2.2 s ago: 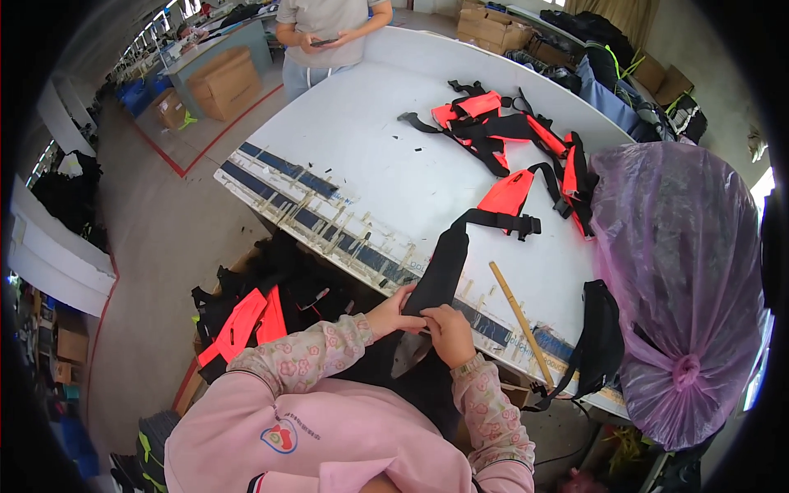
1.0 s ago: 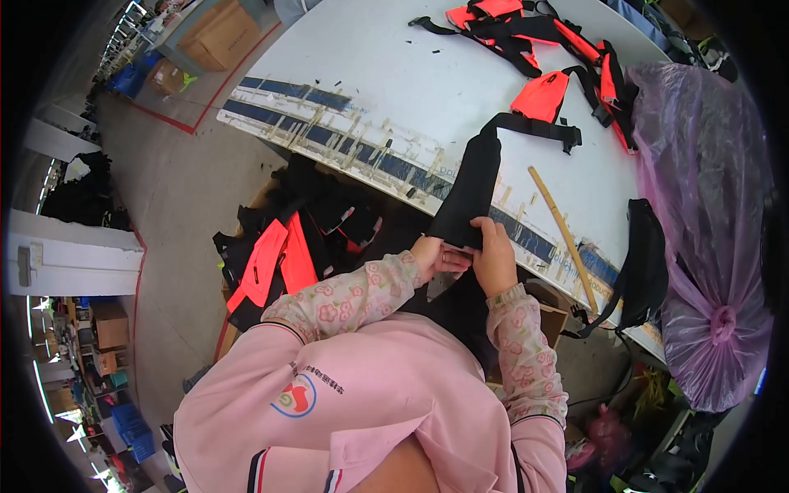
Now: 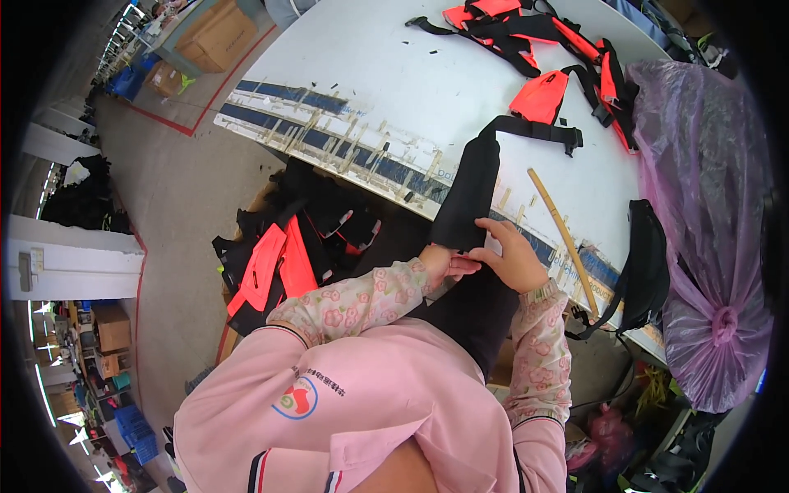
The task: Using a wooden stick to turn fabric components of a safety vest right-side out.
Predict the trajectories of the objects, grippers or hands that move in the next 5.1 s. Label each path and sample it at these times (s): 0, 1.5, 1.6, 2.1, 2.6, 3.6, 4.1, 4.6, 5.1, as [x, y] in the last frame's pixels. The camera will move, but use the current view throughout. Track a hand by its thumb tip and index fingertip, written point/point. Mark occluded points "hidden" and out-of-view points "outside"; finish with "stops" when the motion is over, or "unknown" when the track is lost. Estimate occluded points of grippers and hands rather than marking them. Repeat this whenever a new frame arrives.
wooden stick: [566, 238] [560, 218] [566, 224] [568, 231] [501, 302] [479, 268] [483, 272] stops
left hand: [463, 241]/[475, 245] [471, 238]/[482, 242] [473, 237]/[483, 241] [476, 242]/[484, 245] [465, 241]/[474, 246] [473, 262]/[477, 264] [477, 247]/[486, 254] [484, 247]/[490, 259] [474, 251]/[479, 254]
right hand: [482, 251]/[482, 220] [585, 259]/[589, 245] [589, 279]/[595, 271] [577, 302]/[578, 298] [538, 365]/[535, 363] [481, 281]/[472, 294] [487, 311]/[477, 323] [490, 289]/[477, 300] [482, 282]/[471, 293]

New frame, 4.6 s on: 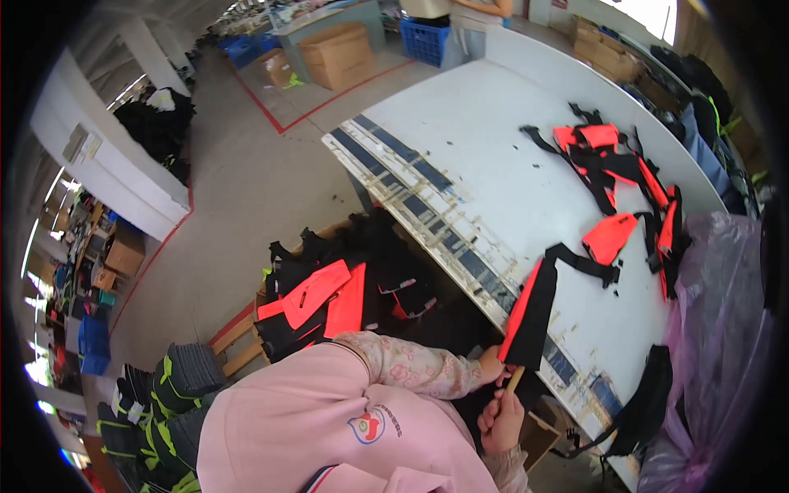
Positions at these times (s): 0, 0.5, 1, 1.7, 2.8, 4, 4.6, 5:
wooden stick: [517, 376] [513, 372] [542, 369] [614, 355] stops
black and orange vest piece with strap: [530, 313] [526, 312] [521, 225] [524, 289] [537, 297] [548, 284] [552, 309] [539, 320]
grey foam pad: hidden hidden hidden [683, 410] hidden [532, 360] hidden hidden
left hand: [519, 353]/[519, 364] [509, 353]/[512, 357] [512, 275]/[521, 287] [500, 329]/[498, 344] [518, 336]/[520, 349] [531, 337]/[537, 341] [537, 349]/[544, 350] [510, 363]/[516, 360]
right hand: [514, 389]/[500, 395] [509, 381]/[496, 388] [543, 430]/[549, 429] [682, 419]/[695, 409] [684, 386]/[695, 382] [532, 425]/[537, 386] [539, 352]/[541, 345] [508, 371]/[510, 369]

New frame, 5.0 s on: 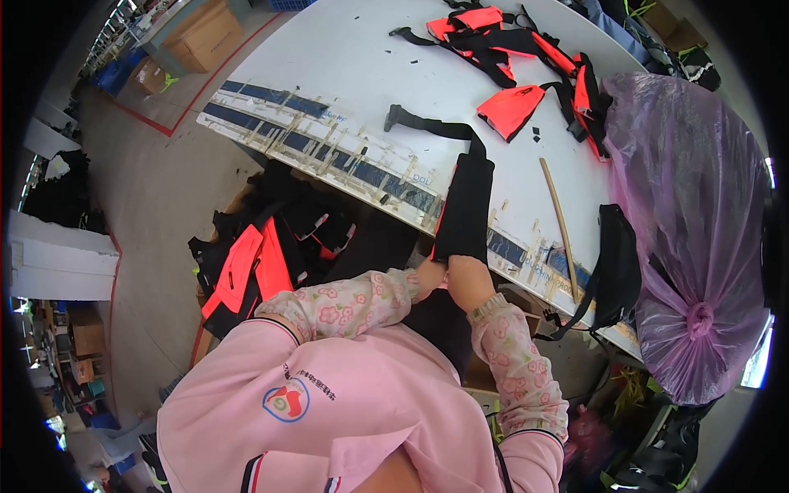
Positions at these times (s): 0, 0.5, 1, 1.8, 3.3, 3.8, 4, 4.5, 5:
black and orange vest piece with strap: [466, 210] [464, 202] [454, 203] [449, 192] [436, 196] [462, 185] [461, 213] [438, 213] [417, 159]
left hand: [454, 262]/[459, 258] [452, 259]/[462, 254] [432, 272]/[437, 267] [435, 241]/[440, 245] [429, 239]/[425, 255] [438, 228]/[457, 258] [416, 185]/[460, 204] [450, 189]/[456, 178] [398, 127]/[412, 122]
right hand: [452, 271]/[454, 268] [437, 287]/[442, 286] [429, 260]/[434, 265] [468, 249]/[467, 216] [424, 161]/[447, 137] [476, 242]/[479, 236] [494, 256]/[495, 238] [537, 264]/[540, 256] [563, 279]/[563, 274]

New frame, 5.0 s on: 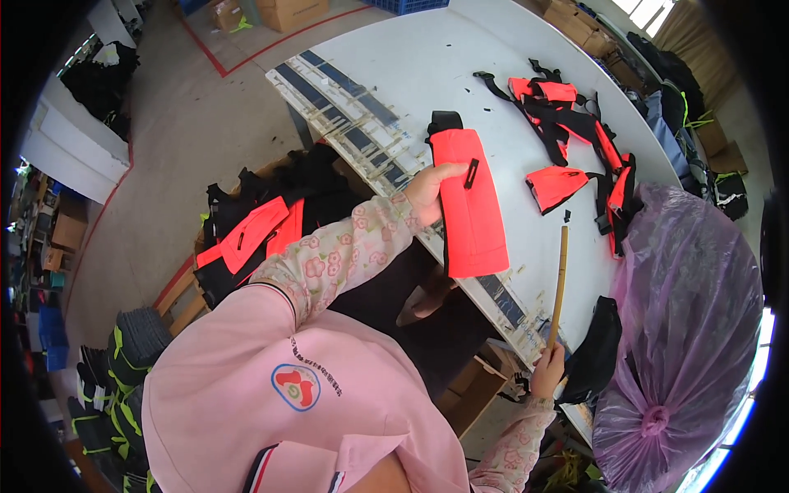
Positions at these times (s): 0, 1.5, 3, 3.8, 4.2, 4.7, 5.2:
wooden stick: [560, 293] hidden hidden [580, 340] stops
black and orange vest piece with strap: [470, 203] [484, 246] hidden hidden hidden hidden [257, 243]
black and orange vest piece with strap: [568, 122] [568, 122] [568, 122] [573, 157] [570, 163] [574, 201] [507, 239]
orange zippered vest piece with strap: [555, 187] [555, 187] [555, 187] [570, 230] [579, 278] stops
heap of black and orange vest pieces: [542, 99] [542, 99] [542, 99] [550, 127] [546, 128] [544, 148] [544, 148]
bunch of black and orange vest pieces: [615, 180] [615, 180] [615, 180] [598, 181] [605, 202] stops
left hand: [466, 169]/[478, 169] [491, 224]/[497, 218] [512, 118]/[512, 101] [558, 153]/[553, 128] [532, 172]/[527, 156] [572, 147]/[571, 139] [472, 238]/[460, 247]
right hand: [547, 350]/[548, 346] [476, 326]/[468, 326] [601, 260]/[612, 254] [566, 196]/[587, 194] [531, 243]/[552, 224] [564, 244]/[615, 215] [528, 234]/[513, 239]

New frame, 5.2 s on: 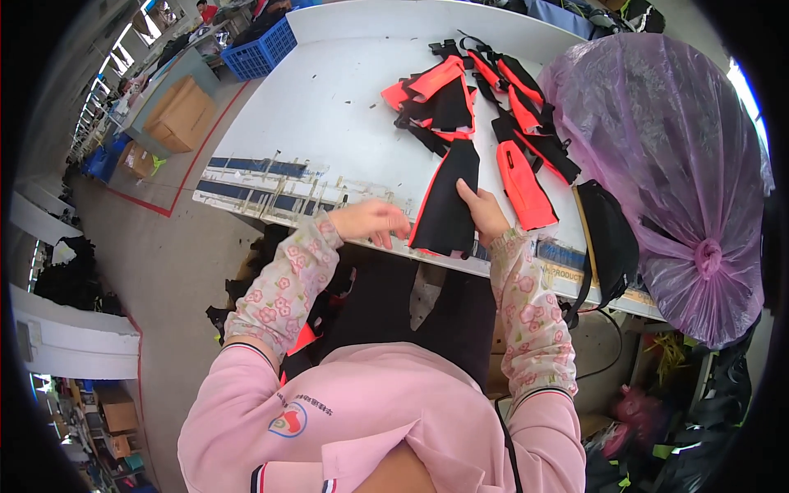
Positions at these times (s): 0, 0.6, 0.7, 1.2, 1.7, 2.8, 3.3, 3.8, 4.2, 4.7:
black and orange vest piece with strap: [446, 201] [438, 231] [436, 232] [434, 233] [428, 227] [434, 238] [434, 230] [407, 182] [427, 237] [432, 232]
left hand: [405, 223]/[405, 235] [411, 264]/[424, 266] [414, 263]/[426, 270] [427, 272]/[433, 280] [427, 268]/[439, 270] [433, 282]/[443, 283] [437, 272]/[446, 269] [410, 219]/[422, 216] [427, 278]/[437, 276] [433, 271]/[444, 271]
right hand: [460, 184]/[455, 197] [448, 219]/[474, 201] [446, 223]/[476, 201] [439, 225]/[468, 201] [435, 223]/[462, 191] [412, 248]/[428, 209] [415, 239]/[427, 204] [592, 262]/[593, 257] [589, 269]/[599, 264] [589, 278]/[595, 279]

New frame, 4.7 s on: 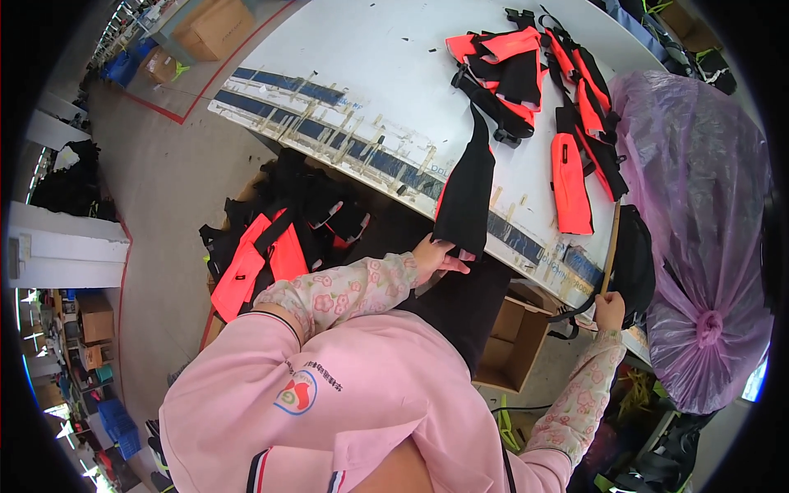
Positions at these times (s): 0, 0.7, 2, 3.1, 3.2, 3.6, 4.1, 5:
wooden stick: [610, 256] [502, 317] [471, 273] [480, 277] [477, 275] [459, 267] [469, 265] [552, 234]
black and orange vest piece with strap: [466, 200] [466, 200] [462, 200] [471, 201] [472, 202] [471, 200] [473, 200] [441, 148]
left hand: [456, 241]/[466, 243] [463, 242]/[474, 245] [460, 246]/[471, 255] [466, 243]/[472, 252] [467, 246]/[474, 255] [465, 248]/[470, 256] [470, 245]/[475, 251] [430, 192]/[438, 201]
right hand: [600, 295]/[605, 298] [537, 378]/[527, 385] [480, 304]/[468, 319] [471, 320]/[460, 330] [470, 317]/[458, 326] [457, 276]/[448, 288] [466, 281]/[455, 292] [666, 259]/[664, 258]

